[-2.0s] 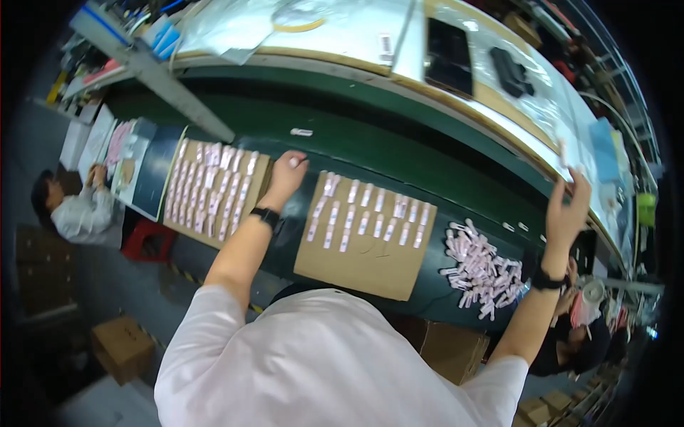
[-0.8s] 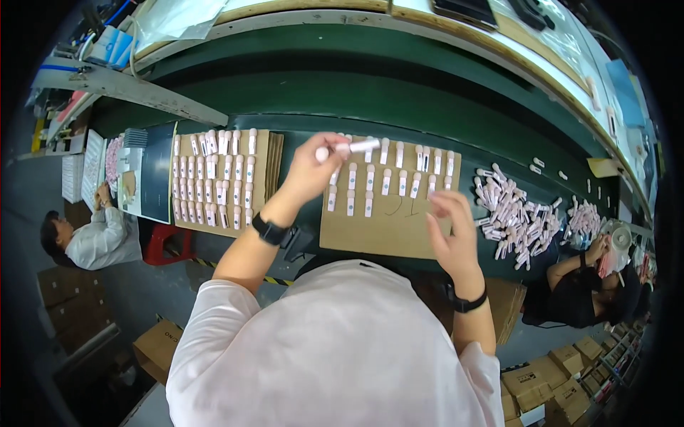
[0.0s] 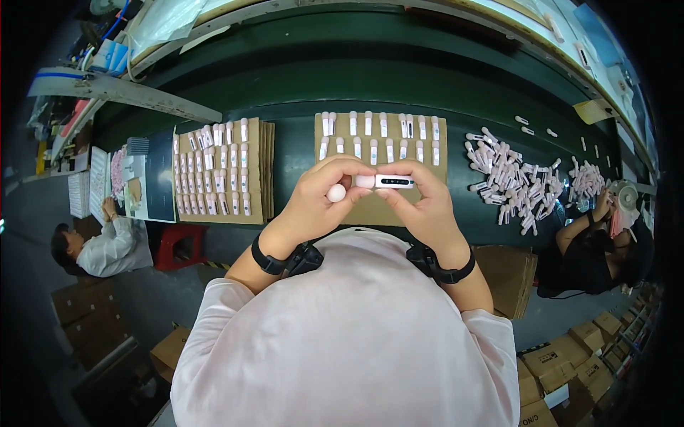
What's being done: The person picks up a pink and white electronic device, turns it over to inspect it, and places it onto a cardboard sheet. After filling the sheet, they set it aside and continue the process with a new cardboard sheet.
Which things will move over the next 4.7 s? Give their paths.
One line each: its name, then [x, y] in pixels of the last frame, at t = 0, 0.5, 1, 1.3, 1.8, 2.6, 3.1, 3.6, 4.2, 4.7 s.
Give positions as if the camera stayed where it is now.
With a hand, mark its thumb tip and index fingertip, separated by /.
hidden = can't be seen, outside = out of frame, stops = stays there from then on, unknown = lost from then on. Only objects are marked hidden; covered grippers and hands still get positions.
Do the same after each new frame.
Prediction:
pink and white device: [336, 193] [334, 183] [311, 169] [302, 176] [315, 177] [352, 200] [365, 207] [368, 205] [389, 177] [391, 173]
left hand: [365, 190]/[370, 174] [366, 186]/[368, 171] [319, 177]/[322, 163] [313, 181]/[311, 172] [321, 186]/[322, 166] [351, 204]/[354, 183] [360, 208]/[363, 188] [360, 203]/[365, 186] [310, 179]/[309, 170] [312, 186]/[309, 179]
right hand: [382, 190]/[385, 173] [387, 188]/[388, 172] [378, 190]/[384, 188] [376, 183]/[384, 183] [364, 182]/[368, 165] [372, 206]/[375, 186] [381, 209]/[385, 191] [385, 205]/[386, 187] [389, 183]/[397, 183] [394, 181]/[405, 180]

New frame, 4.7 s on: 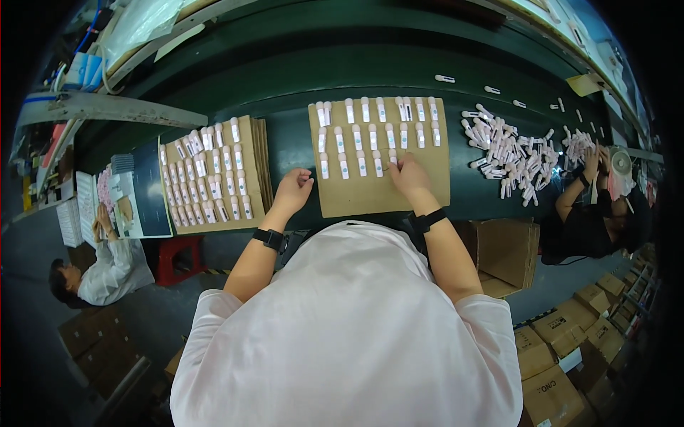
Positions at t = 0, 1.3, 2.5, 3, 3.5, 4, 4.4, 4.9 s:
pink and white device: [445, 78] [441, 79] [410, 210] [410, 212] [406, 185] [407, 162] stops
left hand: [310, 181]/[306, 174] [328, 173]/[325, 163] [388, 208]/[391, 190] [387, 207]/[390, 189] [375, 185]/[380, 169] [340, 177]/[340, 164] stops
right hand: [394, 166]/[404, 163] [437, 91]/[437, 85] [402, 209]/[407, 192] [405, 207]/[411, 189] [405, 191]/[407, 182] [402, 166]/[411, 167] [409, 158]/[417, 157] [430, 88]/[428, 81]

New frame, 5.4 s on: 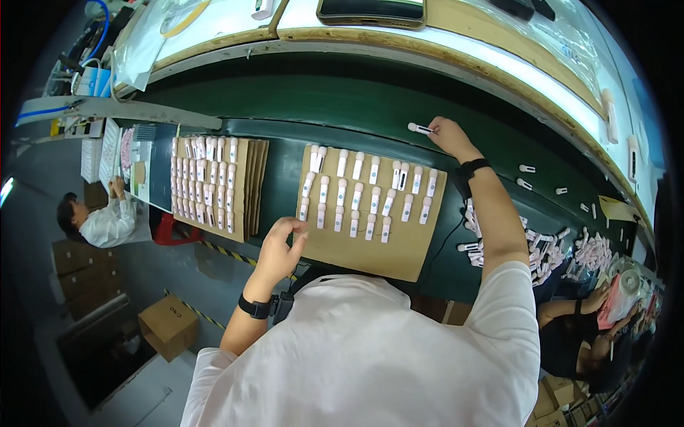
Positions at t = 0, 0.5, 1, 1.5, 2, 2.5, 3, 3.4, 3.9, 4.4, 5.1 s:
pink and white device: [421, 129] [357, 271] [276, 347] [256, 353] [332, 289] [401, 233] stops
pink and white device: [527, 169] [527, 169] [527, 169] [527, 169] [527, 169] [527, 169] [527, 169] [470, 143] [462, 148] [333, 373] [260, 376]
left hand: [303, 236]/[303, 225] [356, 251]/[361, 229] [319, 283]/[325, 274] [302, 290]/[303, 277] [316, 265]/[320, 254] [308, 242]/[311, 232] [329, 237]/[331, 226] [315, 237]/[316, 227] [325, 234]/[327, 223] [359, 273]/[367, 258] [319, 290]/[323, 281]
right hand: [429, 137]/[429, 130] [389, 245]/[392, 232] [343, 292]/[347, 279] [329, 295]/[330, 286] [365, 261]/[370, 254] [404, 227]/[412, 229] [458, 206]/[466, 202] [474, 150]/[477, 142] [463, 153]/[464, 142] [382, 279]/[387, 264] [341, 294]/[345, 281]

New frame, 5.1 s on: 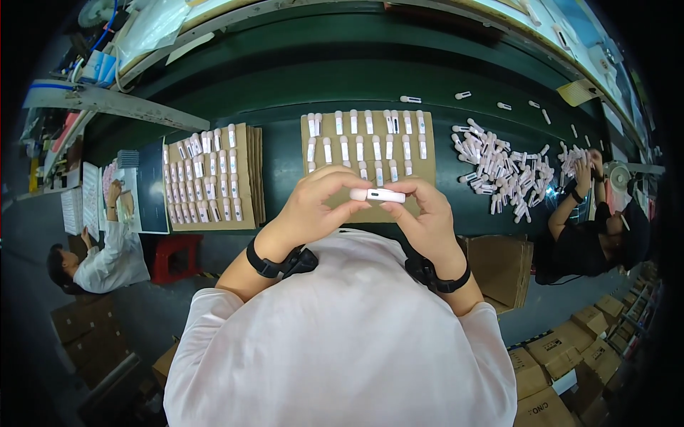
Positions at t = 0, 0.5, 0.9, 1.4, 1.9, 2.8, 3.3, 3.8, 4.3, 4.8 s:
pink and white device: [377, 195] [379, 197] [424, 175] stops
pink and white device: [463, 95] [463, 95] [463, 95] [463, 95] [463, 95] [433, 131] [387, 187] [347, 196] [320, 202] [316, 197]
left hand: [365, 204]/[369, 187] [365, 201]/[372, 184] [346, 187]/[349, 173] [346, 181]/[346, 171] [341, 179]/[341, 170] [368, 165]/[366, 155] [366, 191]/[362, 187] [339, 199]/[339, 186] [291, 187]/[292, 184] [287, 129]/[289, 128]
right hand: [385, 207]/[387, 188] [385, 202]/[388, 190] [418, 184]/[426, 183] [421, 175]/[429, 176] [441, 110]/[442, 100] [427, 143]/[427, 131] [379, 199]/[383, 180] [359, 205]/[362, 193] [324, 211]/[329, 203] [318, 209]/[328, 201]

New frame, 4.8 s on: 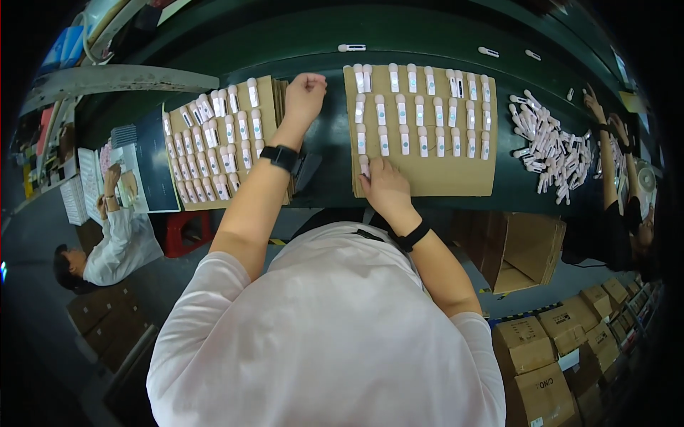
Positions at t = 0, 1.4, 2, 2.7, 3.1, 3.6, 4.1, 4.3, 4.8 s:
pink and white device: [352, 48] [369, 69] [405, 152] [401, 175] [401, 175] [397, 178] [390, 170] [386, 169] [385, 165]
left hand: [322, 83]/[324, 81] [351, 73]/[353, 73] [388, 159]/[397, 145] [391, 186]/[398, 168] [391, 186]/[399, 170] [390, 183]/[395, 169] [364, 176]/[351, 179] [370, 177]/[351, 183] [370, 174]/[356, 179]
right hand: [363, 178]/[375, 169] [418, 168]/[425, 167] [421, 165]/[415, 156] [411, 192]/[415, 168] [409, 191]/[412, 171] [406, 189]/[404, 175] [387, 183]/[398, 181] [384, 182]/[396, 179] [383, 178]/[395, 174]

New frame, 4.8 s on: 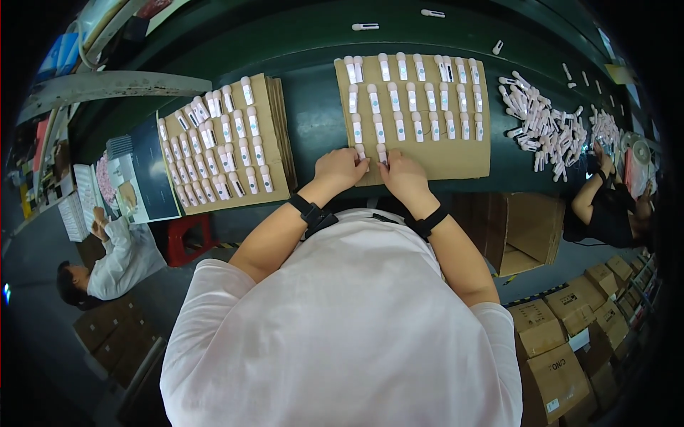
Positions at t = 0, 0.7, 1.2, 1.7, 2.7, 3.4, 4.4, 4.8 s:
pink and white device: [366, 27] [366, 27] [366, 27] [330, 20] [419, 133] [409, 148] [402, 152] [401, 155]
pink and white device: [433, 13] [433, 13] [433, 13] [433, 13] [433, 13] [433, 13] [433, 13] outside
left hand: [367, 163]/[354, 169] [368, 161]/[354, 169] [327, 65]/[321, 77] [314, 36]/[309, 33] [384, 144]/[385, 129] [389, 148]/[391, 135] [318, 25]/[315, 23] [306, 23]/[301, 21]
right hand: [380, 166]/[392, 161] [379, 167]/[391, 162] [403, 169]/[413, 169] [442, 199]/[446, 200] [398, 149]/[403, 131] [408, 156]/[416, 143] [403, 172]/[413, 167] [431, 190]/[435, 185]

